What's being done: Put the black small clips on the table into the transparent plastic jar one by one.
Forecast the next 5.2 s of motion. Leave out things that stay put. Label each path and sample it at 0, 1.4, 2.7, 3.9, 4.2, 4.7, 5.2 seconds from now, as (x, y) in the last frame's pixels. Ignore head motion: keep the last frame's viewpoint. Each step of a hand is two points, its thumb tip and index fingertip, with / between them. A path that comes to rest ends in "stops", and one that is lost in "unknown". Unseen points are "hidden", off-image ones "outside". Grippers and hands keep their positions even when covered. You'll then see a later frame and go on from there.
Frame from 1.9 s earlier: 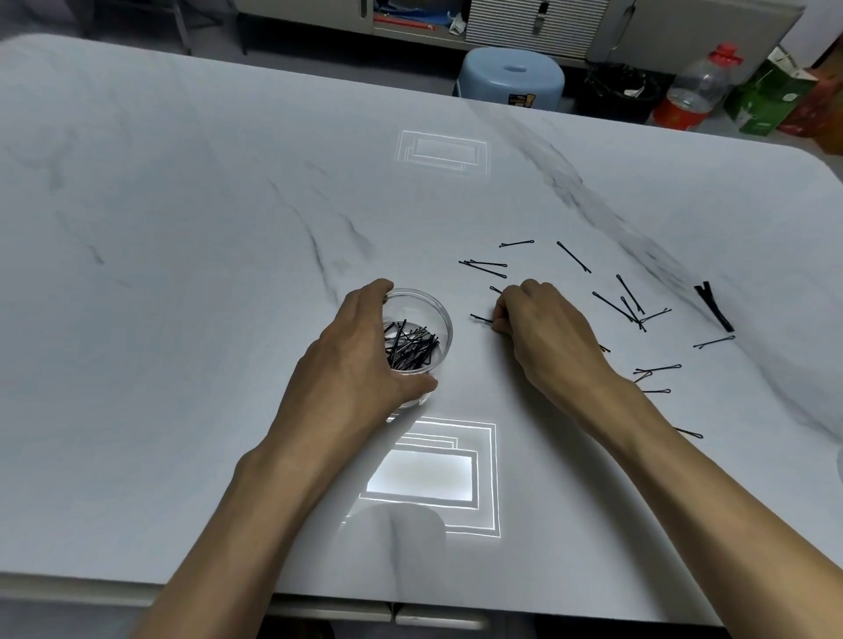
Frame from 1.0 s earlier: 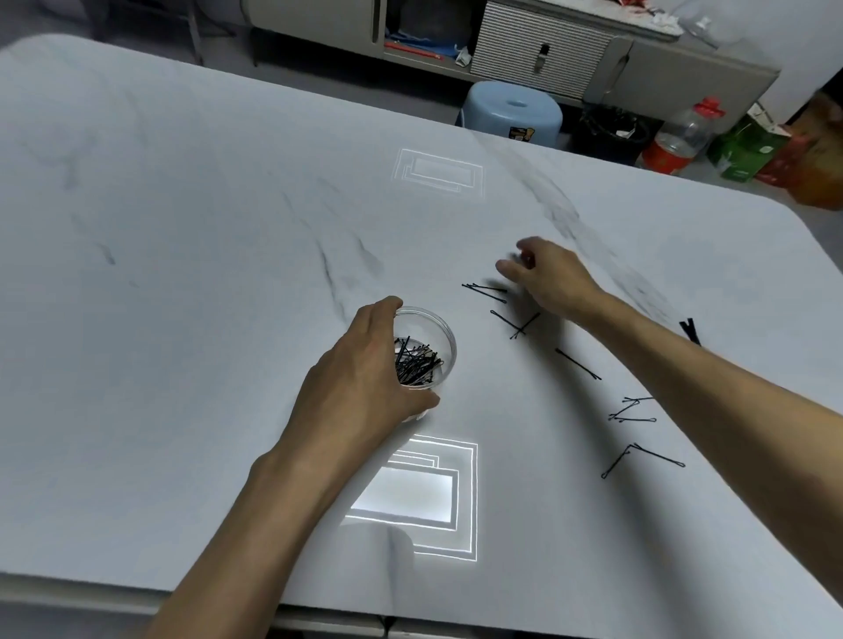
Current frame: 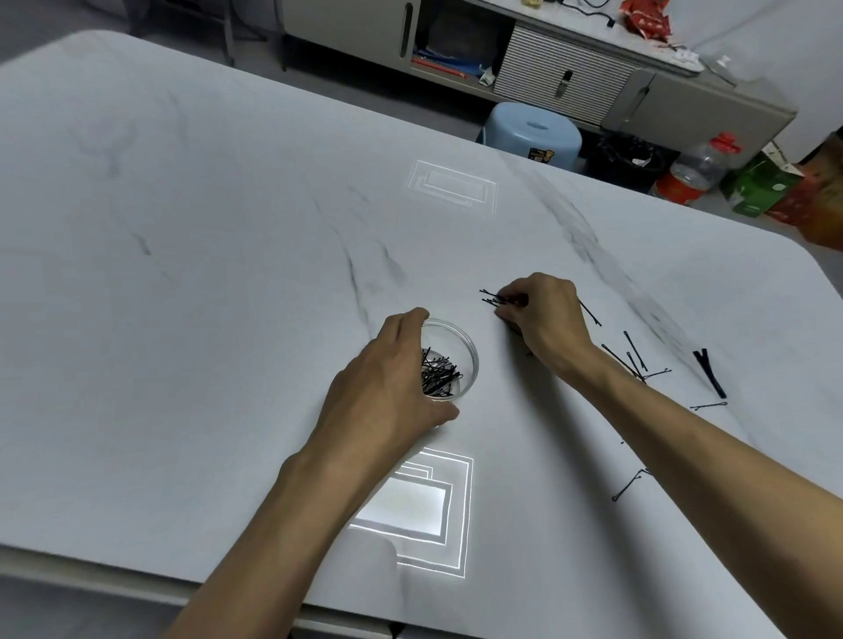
transparent plastic jar: (441, 365) (450, 364) (497, 385) (541, 396) (544, 396) (546, 395) (552, 398)
pair of black hair clips: (653, 430) (653, 430) (653, 430) (648, 431) (636, 430) (645, 370) hidden
left hand: (456, 404)/(428, 306) (466, 404)/(440, 307) (510, 425)/(489, 326) (553, 438)/(535, 339) (556, 438)/(538, 340) (557, 437)/(538, 340) (565, 440)/(545, 343)
right hand: (506, 308)/(505, 306) (541, 306)/(551, 308) (589, 356)/(586, 346) (652, 431)/(650, 416) (652, 428)/(646, 426) (671, 369)/(659, 369) (662, 431)/(651, 417)

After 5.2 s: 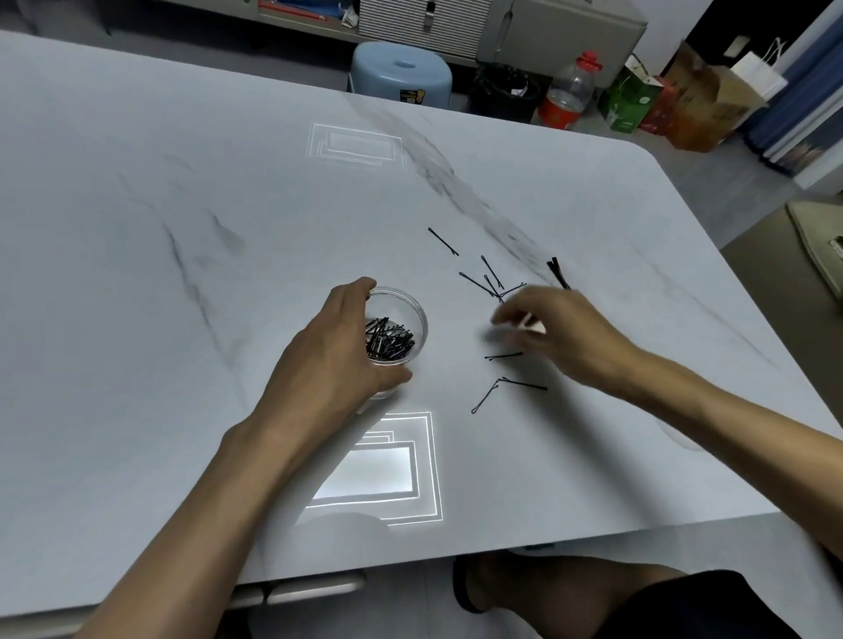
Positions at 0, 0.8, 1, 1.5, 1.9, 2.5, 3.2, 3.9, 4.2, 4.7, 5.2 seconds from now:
transparent plastic jar: (393, 331) (400, 332) (401, 331) (403, 332) (409, 329) (407, 324) (407, 324) (405, 326) (407, 324) (415, 326) (424, 325)
bunch of black hair clips: (504, 379) (495, 372) (495, 369) (489, 361) (422, 305) hidden hidden hidden hidden hidden hidden
bunch of black hair clips: (490, 287) (490, 287) (490, 287) (490, 287) (482, 281) (473, 273) (453, 258) hidden hidden hidden hidden
small black hair clip: (443, 241) (443, 241) (443, 241) (443, 241) (443, 241) (443, 241) (443, 241) (433, 231) (471, 240) (512, 289) (561, 304)
small black hair clip: (493, 273) (493, 273) (493, 273) (493, 273) (493, 273) (493, 273) (493, 273) (493, 273) (493, 273) (521, 284) (580, 298)
left hand: (410, 368)/(377, 279) (416, 372)/(385, 283) (418, 371)/(386, 283) (420, 372)/(389, 282) (430, 368)/(396, 277) (425, 361)/(394, 273) (426, 360)/(392, 271) (424, 360)/(392, 270) (423, 361)/(393, 271) (435, 361)/(402, 273) (444, 362)/(410, 275)
right hand: (509, 339)/(498, 328) (476, 387)/(508, 385) (510, 379)/(512, 382) (526, 369)/(515, 372) (441, 304)/(440, 306) (481, 284)/(485, 285) (473, 269)/(470, 276) (440, 238)/(447, 243) (490, 244)/(489, 256) (534, 290)/(528, 297) (567, 312)/(563, 305)

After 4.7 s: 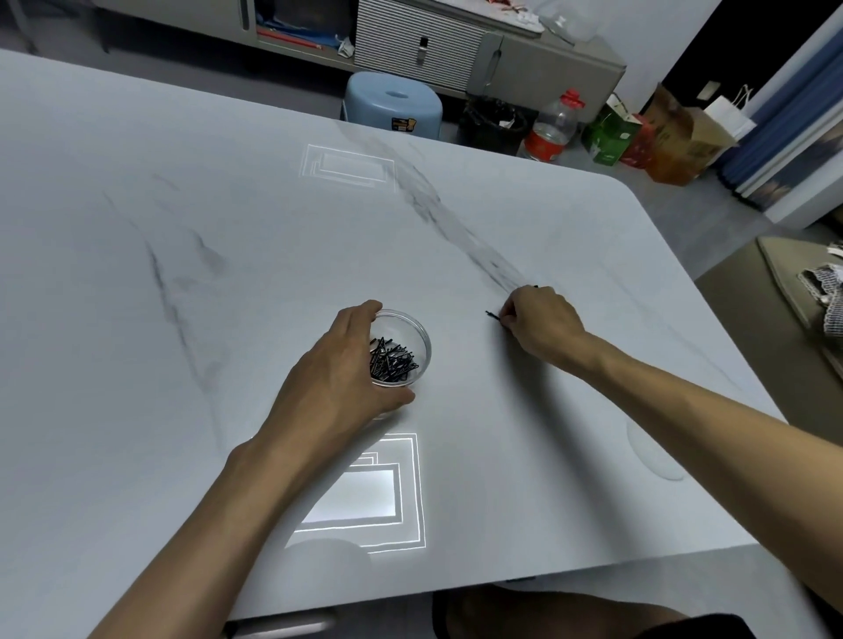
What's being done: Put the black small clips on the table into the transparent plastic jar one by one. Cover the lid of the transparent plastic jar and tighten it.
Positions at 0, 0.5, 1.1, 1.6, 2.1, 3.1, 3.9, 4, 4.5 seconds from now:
transparent plastic jar: (395, 353) (405, 352) (419, 355) (418, 354) (426, 358) (485, 394) (403, 373) (399, 373) (400, 390)
translucent round jar lid: (657, 449) (657, 449) (657, 449) (657, 449) (657, 449) (638, 429) (477, 343) (457, 360) (444, 384)
small black hair clip: (494, 316) (542, 332) (431, 344) hidden hidden hidden hidden hidden hidden
small black hair clip: (498, 318) (553, 332) (482, 340) hidden hidden hidden hidden hidden hidden
small black hair clip: (537, 337) (538, 337) (433, 345) hidden hidden hidden hidden hidden hidden
thick black hair clip: (542, 305) (542, 305) (542, 305) (536, 294) (432, 343) hidden hidden hidden hidden
left hand: (414, 389)/(384, 300) (424, 390)/(392, 302) (440, 394)/(408, 304) (437, 394)/(403, 303) (449, 402)/(407, 313) (513, 445)/(471, 355) (431, 426)/(393, 331) (430, 426)/(397, 339) (434, 442)/(409, 337)
right hand: (515, 318)/(510, 324) (548, 340)/(544, 333) (451, 339)/(444, 331) (533, 305)/(546, 307) (436, 344)/(433, 336) (603, 452)/(626, 370) (434, 398)/(452, 283) (425, 415)/(425, 303) (428, 453)/(396, 333)

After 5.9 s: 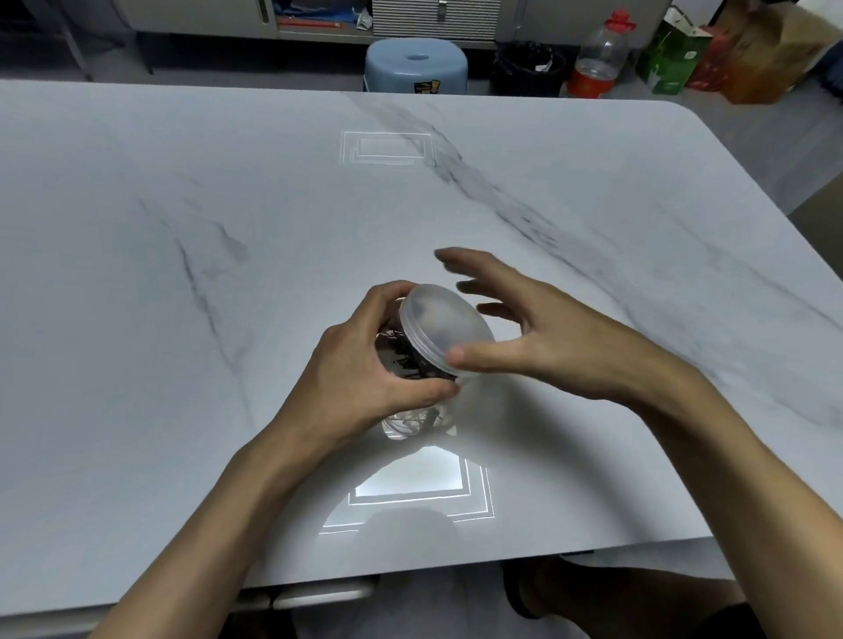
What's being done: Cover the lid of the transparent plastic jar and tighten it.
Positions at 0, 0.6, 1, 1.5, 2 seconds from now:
transparent plastic jar: (416, 347) (425, 351) (428, 341) (598, 411) outside
translucent round jar lid: (447, 329) (462, 333) (469, 319) (770, 455) outside
left hand: (457, 391)/(431, 292) (462, 394)/(442, 295) (464, 388)/(449, 294) (658, 508)/(637, 355) (682, 555)/(628, 429)
right hand: (442, 351)/(428, 268) (425, 359)/(436, 277) (435, 359)/(451, 265) (588, 440)/(607, 320) outside

